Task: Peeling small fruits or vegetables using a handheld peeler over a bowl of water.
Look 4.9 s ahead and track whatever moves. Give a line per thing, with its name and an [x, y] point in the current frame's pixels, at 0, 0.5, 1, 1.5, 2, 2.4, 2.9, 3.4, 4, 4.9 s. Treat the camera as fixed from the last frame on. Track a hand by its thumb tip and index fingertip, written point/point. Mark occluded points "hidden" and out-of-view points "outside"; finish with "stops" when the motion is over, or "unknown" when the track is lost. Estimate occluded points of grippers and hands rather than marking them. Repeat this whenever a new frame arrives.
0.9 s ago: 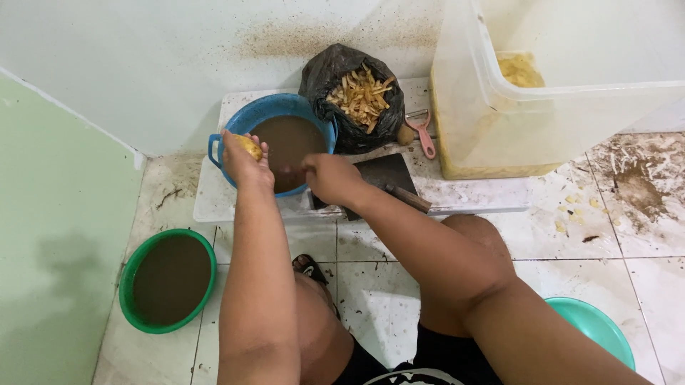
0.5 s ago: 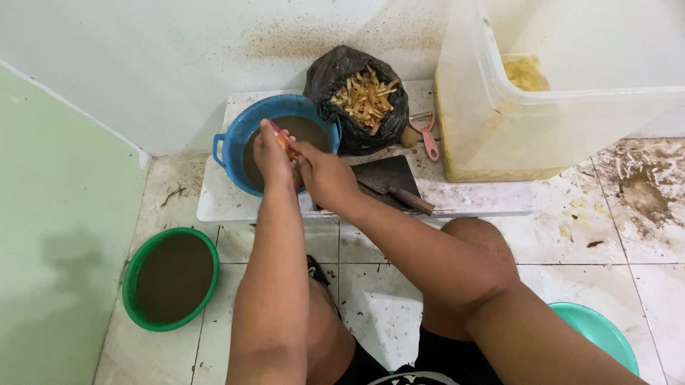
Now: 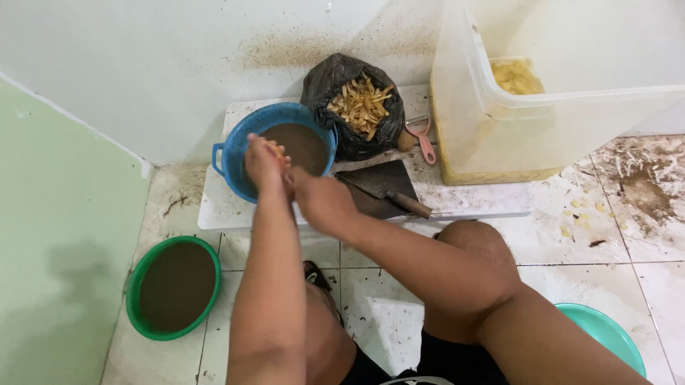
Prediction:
yellow-brown potato: [275, 153] [268, 152] [278, 149] [276, 143] [277, 157] [256, 145] [275, 159] [267, 136] [274, 116] [311, 132]
dark pink toothbrush: [287, 175] [283, 175] [285, 160] [293, 155] [287, 167] [372, 161] [388, 170] stops
left hand: [251, 139]/[267, 143] [246, 137]/[261, 139] [255, 132]/[268, 135] [262, 128]/[276, 133] [254, 131]/[266, 143] [269, 131]/[258, 139] [255, 138]/[265, 145] [275, 122]/[267, 124] [285, 106]/[282, 107] [325, 127]/[315, 118]
right hand: [293, 194]/[298, 198] [294, 181]/[292, 188] [299, 169]/[298, 180] [305, 172]/[299, 165] [297, 180]/[292, 178] [385, 171]/[385, 167] [372, 300]/[376, 300] [402, 301]/[411, 304] [390, 302]/[413, 310] [420, 147]/[423, 144]

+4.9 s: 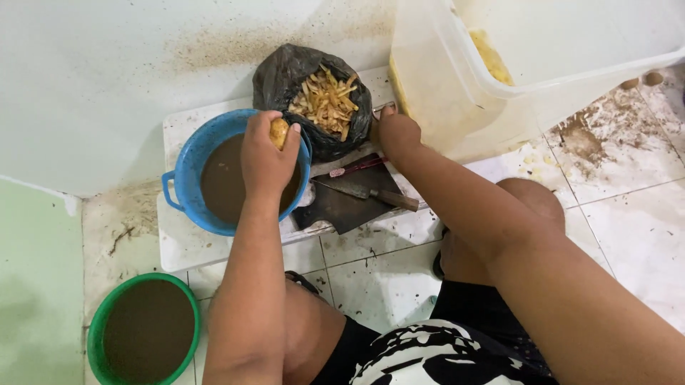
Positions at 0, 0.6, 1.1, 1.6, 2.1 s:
yellow-brown potato: [278, 133] [266, 140] [268, 110] [311, 78] [335, 84]
light pink Y-shaped peeler: [385, 110] [360, 81] [357, 76] [359, 68] [349, 76]
left hand: [294, 125]/[279, 116] [251, 120]/[253, 120] [260, 88]/[266, 95] [296, 57]/[297, 48] [322, 75]/[327, 66]
right hand: [389, 127]/[391, 123] [373, 94]/[375, 73] [365, 84]/[354, 81] [365, 80]/[355, 68] [356, 89]/[347, 79]

